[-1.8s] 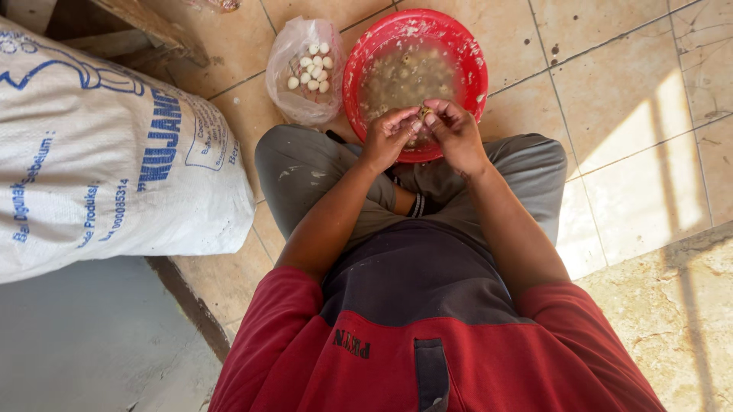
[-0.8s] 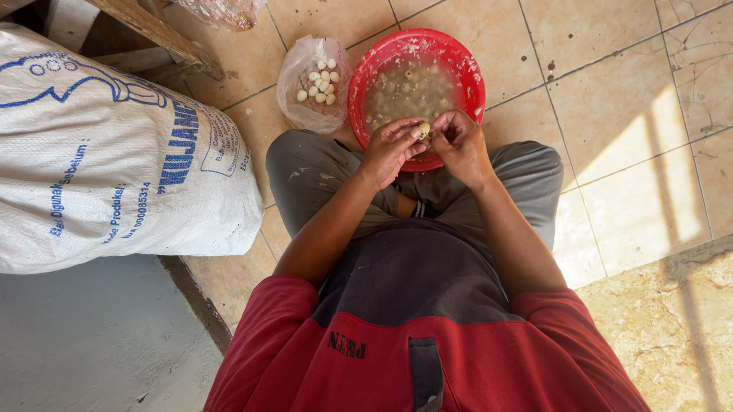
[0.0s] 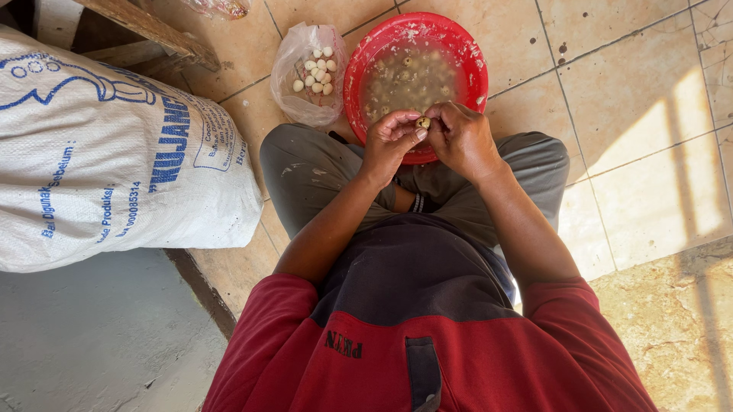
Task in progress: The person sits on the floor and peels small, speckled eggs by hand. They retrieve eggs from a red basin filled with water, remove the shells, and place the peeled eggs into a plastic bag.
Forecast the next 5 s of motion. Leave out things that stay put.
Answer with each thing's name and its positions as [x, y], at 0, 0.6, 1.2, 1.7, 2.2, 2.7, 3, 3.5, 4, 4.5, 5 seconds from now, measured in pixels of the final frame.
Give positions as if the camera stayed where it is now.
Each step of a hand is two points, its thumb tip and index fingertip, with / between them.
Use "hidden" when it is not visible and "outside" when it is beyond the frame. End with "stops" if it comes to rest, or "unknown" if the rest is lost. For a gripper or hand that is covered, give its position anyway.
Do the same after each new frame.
small quail egg: [423, 122] [415, 118] [423, 118] [414, 110] [418, 116] [419, 113] [420, 119] [415, 121] [419, 119] [409, 116] [414, 119]
left hand: [422, 131]/[421, 116] [407, 120]/[417, 110] [413, 123]/[423, 110] [415, 121]/[412, 103] [419, 126]/[417, 109] [414, 121]/[419, 101] [418, 126]/[422, 105] [421, 133]/[416, 109] [424, 130]/[420, 104] [400, 113]/[406, 106] [411, 122]/[406, 115]
right hand: [432, 121]/[430, 115] [434, 115]/[432, 106] [441, 107]/[440, 101] [425, 116]/[425, 109] [430, 115]/[427, 107] [435, 117]/[435, 111] [439, 109]/[438, 104] [425, 123]/[422, 115] [433, 113]/[434, 108] [435, 103]/[434, 100] [424, 115]/[425, 110]

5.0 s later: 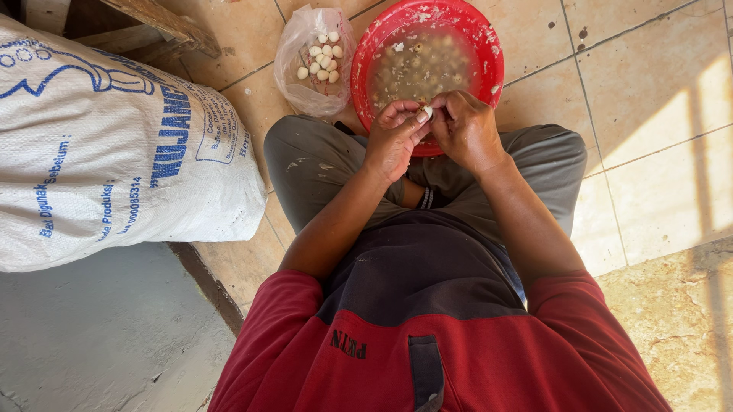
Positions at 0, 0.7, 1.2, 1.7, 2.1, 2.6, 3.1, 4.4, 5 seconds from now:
left hand: [422, 116]/[416, 108] [411, 107]/[417, 103] [414, 108]/[422, 104] [418, 110]/[427, 107] [416, 108]/[423, 100] [426, 130]/[426, 103] [430, 132]/[433, 104] [422, 120]/[415, 100] [426, 124]/[420, 104]
right hand: [436, 109]/[437, 104] [434, 115]/[431, 107] [447, 103]/[443, 96] [436, 112]/[434, 104] [446, 96]/[452, 92] [432, 115]/[428, 109] [437, 110]/[437, 104] stops

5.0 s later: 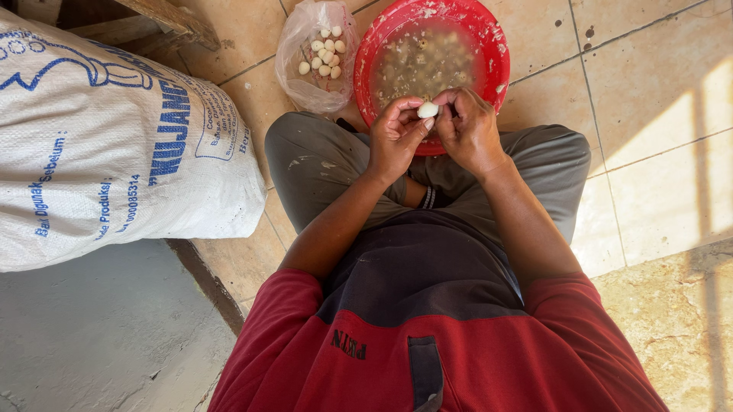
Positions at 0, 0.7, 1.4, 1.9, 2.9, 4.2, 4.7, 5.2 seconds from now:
left hand: [429, 121]/[424, 101] [429, 122]/[428, 98] [433, 123]/[431, 99] [429, 121]/[426, 95] [430, 128]/[426, 99] [416, 112]/[416, 104] [420, 118]/[422, 109] [428, 128]/[431, 104]
right hand: [442, 106]/[441, 102] [441, 110]/[437, 104] [442, 102]/[443, 96] [446, 109]/[437, 105] [435, 111]/[435, 105] [427, 118]/[426, 110] [432, 116]/[430, 112] [440, 109]/[432, 107]

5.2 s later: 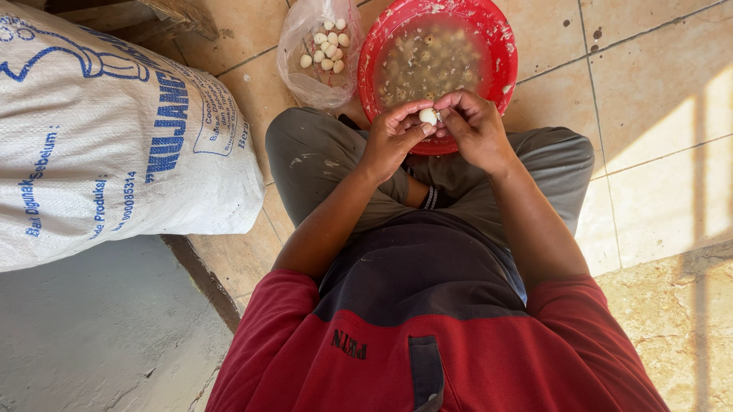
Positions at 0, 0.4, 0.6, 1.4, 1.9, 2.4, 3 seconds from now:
small quail egg: [428, 116] [426, 116] [428, 116] [413, 108] [414, 110] [324, 61] hidden
left hand: [431, 128]/[434, 104] [428, 129]/[429, 104] [428, 127]/[430, 101] [407, 110]/[413, 94] [417, 115]/[419, 98] [319, 43]/[323, 42] [395, 71]/[397, 57]
right hand: [444, 109]/[436, 107] [435, 112]/[434, 110] [438, 107]/[434, 109] [440, 107]/[431, 101] [426, 107]/[428, 101] [447, 71]/[444, 60] [431, 87]/[430, 76]

